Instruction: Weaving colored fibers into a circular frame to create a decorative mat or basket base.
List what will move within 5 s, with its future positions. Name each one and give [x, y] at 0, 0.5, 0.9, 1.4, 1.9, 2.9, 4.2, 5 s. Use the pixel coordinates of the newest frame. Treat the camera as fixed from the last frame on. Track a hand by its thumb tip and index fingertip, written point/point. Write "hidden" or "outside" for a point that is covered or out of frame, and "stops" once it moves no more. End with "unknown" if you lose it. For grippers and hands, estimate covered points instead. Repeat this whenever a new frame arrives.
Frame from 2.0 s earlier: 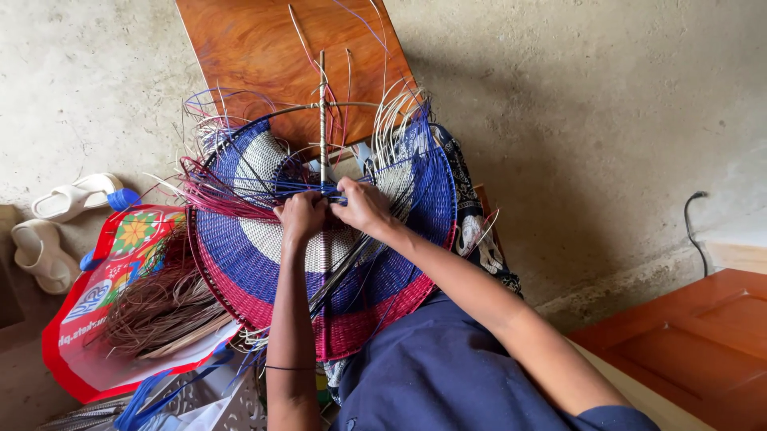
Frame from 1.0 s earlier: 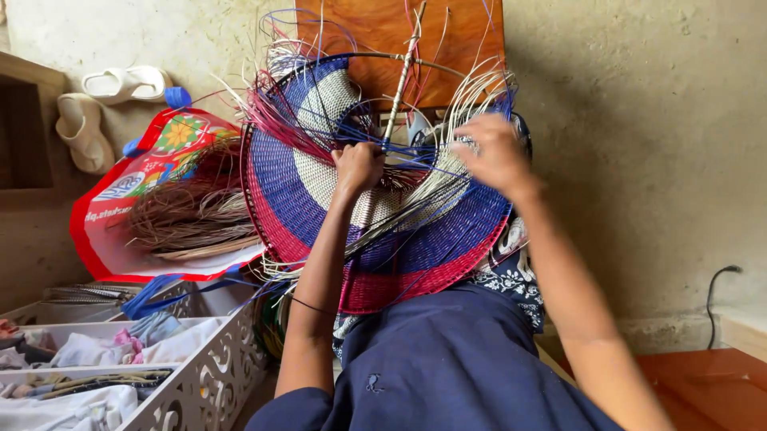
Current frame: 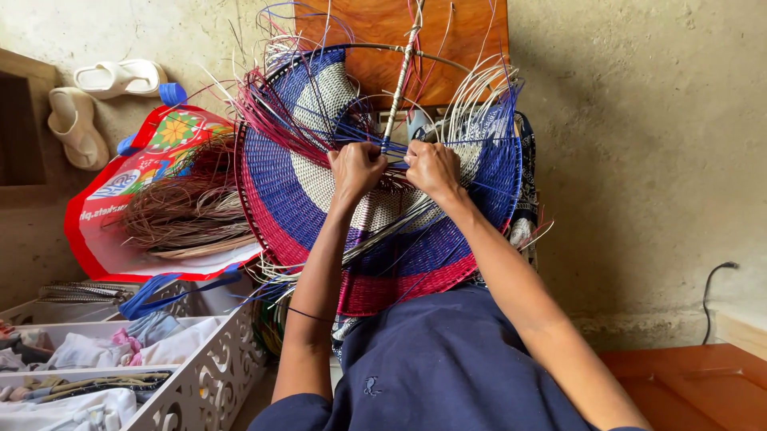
white fiber strand: hidden hidden hidden hidden hidden hidden [500, 99] [406, 178]
right hand: [407, 162]/[410, 164] [400, 147]/[397, 151] [367, 128]/[354, 133] [397, 163]/[385, 156] [397, 172]/[385, 160] [393, 157]/[391, 156] [512, 131]/[493, 134] [398, 170]/[402, 175]

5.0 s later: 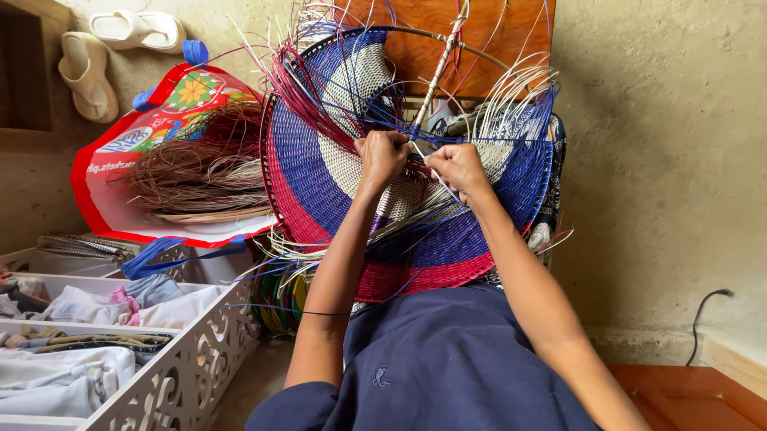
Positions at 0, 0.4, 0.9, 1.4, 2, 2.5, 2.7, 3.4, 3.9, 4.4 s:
right hand: [426, 159]/[429, 165] [425, 161]/[428, 166] [424, 162]/[429, 168] [423, 162]/[425, 169] [419, 162]/[417, 159] stops

